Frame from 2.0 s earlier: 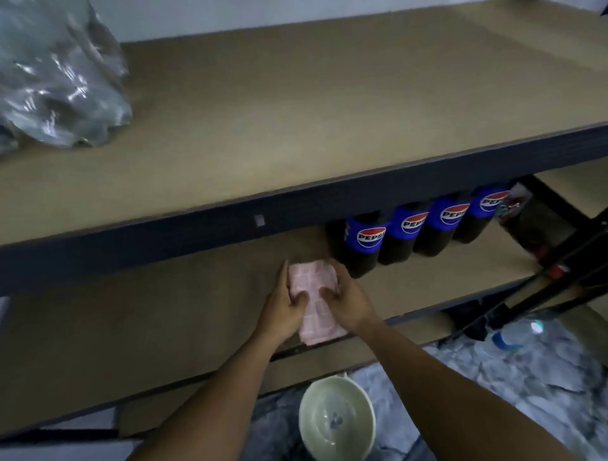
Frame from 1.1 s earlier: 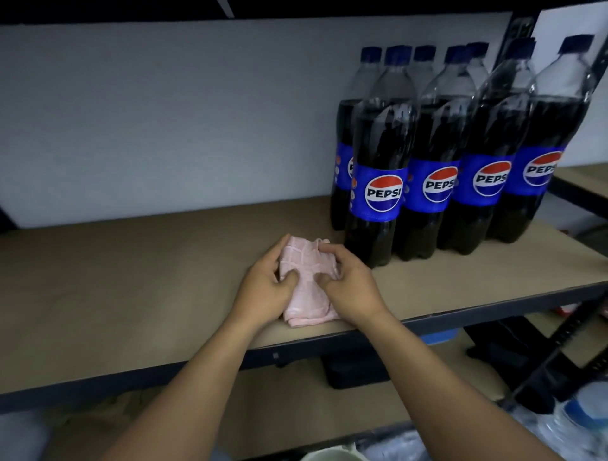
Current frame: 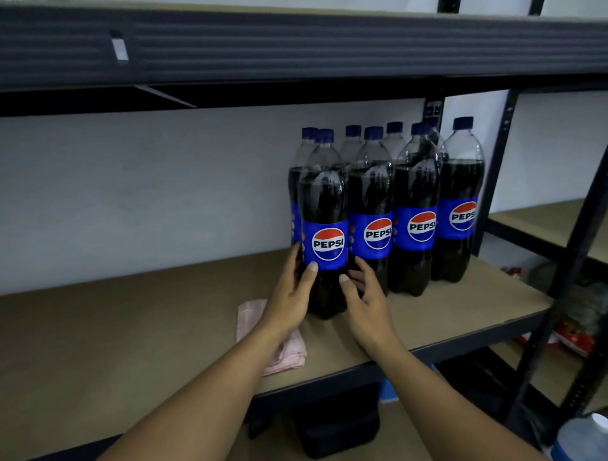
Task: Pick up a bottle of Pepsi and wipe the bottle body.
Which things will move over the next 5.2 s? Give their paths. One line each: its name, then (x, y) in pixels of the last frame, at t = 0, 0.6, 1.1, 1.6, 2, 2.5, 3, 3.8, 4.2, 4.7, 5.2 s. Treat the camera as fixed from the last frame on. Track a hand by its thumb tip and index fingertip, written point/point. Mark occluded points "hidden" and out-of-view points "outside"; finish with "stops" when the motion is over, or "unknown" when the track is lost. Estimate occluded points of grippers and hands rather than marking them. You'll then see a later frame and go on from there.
pink folded cloth: (271, 337) (271, 337) (271, 337) (271, 337) (271, 337) (257, 311) (233, 279) (216, 309) (191, 207) (165, 165) (223, 304)
large Pepsi bottle: (325, 226) (323, 233) (305, 227) (157, 250) (141, 263) (130, 259) (165, 250) (164, 248) (152, 249) (156, 252) (164, 248)
left hand: (320, 262)/(306, 240) (323, 271)/(307, 244) (306, 271)/(286, 230) (187, 294)/(160, 247) (166, 307)/(147, 266) (135, 255)/(131, 234) (172, 245)/(163, 230) (172, 250)/(167, 228) (169, 240)/(164, 227) (156, 242)/(152, 230) (159, 246)/(157, 228)
right hand: (344, 277)/(356, 254) (338, 278)/(346, 266) (316, 276)/(335, 238) (191, 299)/(215, 245) (201, 292)/(200, 264) (256, 317)/(255, 319) (243, 242)/(229, 242) (214, 264)/(211, 257) (183, 193)/(197, 170) (155, 155)/(175, 141) (222, 286)/(224, 263)

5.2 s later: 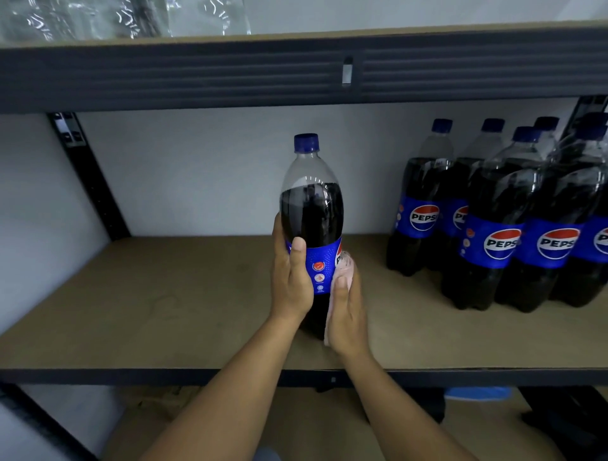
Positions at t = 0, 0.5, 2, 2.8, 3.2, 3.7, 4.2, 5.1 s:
pink folded cloth: (339, 288) (338, 290) (339, 276) (350, 287) (352, 251) (352, 273) (349, 172) (355, 283)
large Pepsi bottle: (313, 238) (313, 238) (314, 240) (323, 240) (326, 239) (329, 237) (327, 238) (335, 235)
left hand: (299, 231)/(288, 210) (318, 233)/(291, 207) (305, 240)/(280, 211) (329, 238)/(293, 204) (315, 231)/(289, 207) (323, 239)/(291, 213) (328, 234)/(293, 211) (342, 229)/(298, 197)
right hand: (341, 272)/(341, 250) (341, 271)/(343, 251) (342, 260)/(341, 236) (352, 274)/(349, 254) (347, 245)/(357, 216) (353, 255)/(355, 227) (350, 169)/(353, 142) (355, 273)/(364, 248)

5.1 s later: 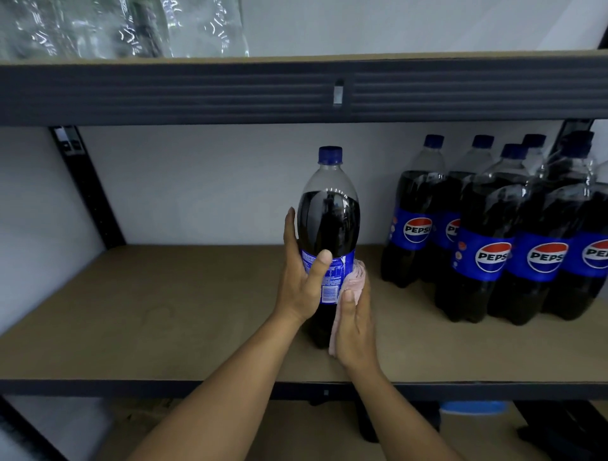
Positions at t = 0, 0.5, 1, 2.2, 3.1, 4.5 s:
pink folded cloth: (348, 295) (347, 179) (363, 233) (354, 288) (359, 230) (351, 297)
left hand: (335, 241)/(293, 209) (329, 242)/(298, 215) (328, 241)/(298, 214) (334, 245)/(300, 211) (325, 241)/(300, 214) (321, 248)/(301, 223)
right hand: (349, 284)/(358, 260) (340, 176)/(349, 154) (360, 220)/(352, 209) (353, 285)/(357, 259) (344, 230)/(368, 201) (347, 279)/(355, 257)

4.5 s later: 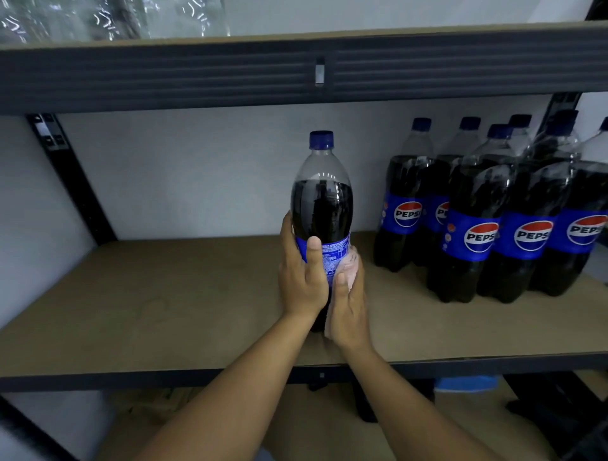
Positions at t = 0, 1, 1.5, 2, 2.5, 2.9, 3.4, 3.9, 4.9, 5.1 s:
pink folded cloth: (343, 280) (343, 281) (336, 170) (354, 224) (348, 271) (350, 283) (348, 262) (350, 273) (488, 173) (478, 173)
large Pepsi bottle: (322, 233) (319, 233) (318, 235) (322, 233) (325, 233) (328, 233) (331, 235) (330, 234) (422, 245) (420, 249)
left hand: (312, 232)/(292, 210) (329, 237)/(297, 205) (314, 229)/(289, 209) (323, 233)/(293, 204) (312, 233)/(293, 207) (325, 233)/(293, 203) (317, 224)/(310, 205) (319, 227)/(307, 206) (428, 259)/(411, 207) (422, 254)/(408, 209)
right hand: (338, 263)/(347, 242) (343, 268)/(352, 245) (335, 157)/(339, 139) (353, 202)/(351, 188) (343, 258)/(354, 235) (346, 266)/(353, 246) (340, 252)/(366, 223) (350, 255)/(357, 231) (490, 152)/(489, 149) (481, 151)/(480, 150)

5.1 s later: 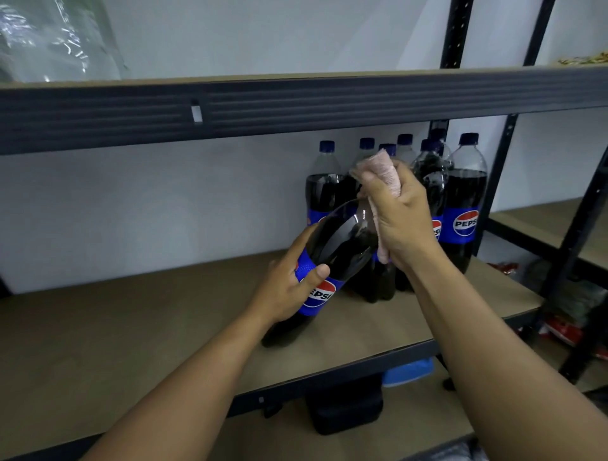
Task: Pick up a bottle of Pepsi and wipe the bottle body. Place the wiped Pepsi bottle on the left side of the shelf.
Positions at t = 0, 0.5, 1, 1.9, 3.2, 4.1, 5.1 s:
pink folded cloth: (379, 185) (364, 179) (297, 251) (326, 316) stops
large Pepsi bottle: (331, 260) (319, 261) (265, 258) (249, 261) outside outside outside
left hand: (333, 264)/(319, 224) (321, 265)/(303, 222) (262, 254)/(243, 221) (255, 273)/(239, 247) outside outside outside
right hand: (363, 170)/(363, 170) (349, 164)/(350, 159) (289, 244)/(309, 216) (262, 291)/(270, 264) outside/(27, 304) outside/(7, 287) outside/(12, 290)

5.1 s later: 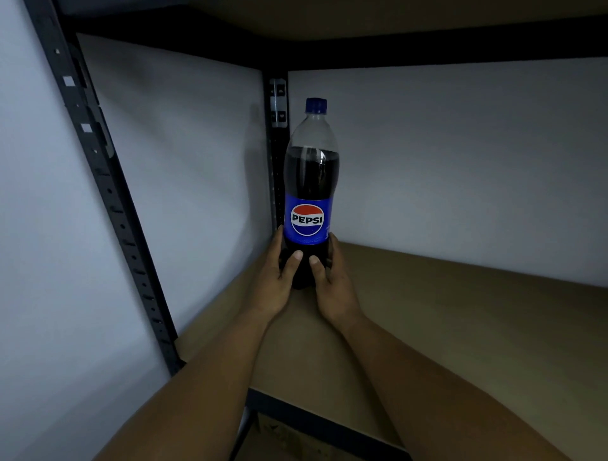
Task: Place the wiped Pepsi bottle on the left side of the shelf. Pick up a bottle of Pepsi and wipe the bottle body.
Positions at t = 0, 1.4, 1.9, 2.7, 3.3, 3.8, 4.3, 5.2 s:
large Pepsi bottle: (310, 197) hidden hidden (329, 211) stops
left hand: (301, 250)/(286, 223) outside outside outside outside outside outside outside
right hand: (310, 254)/(325, 231) outside outside outside outside outside outside outside

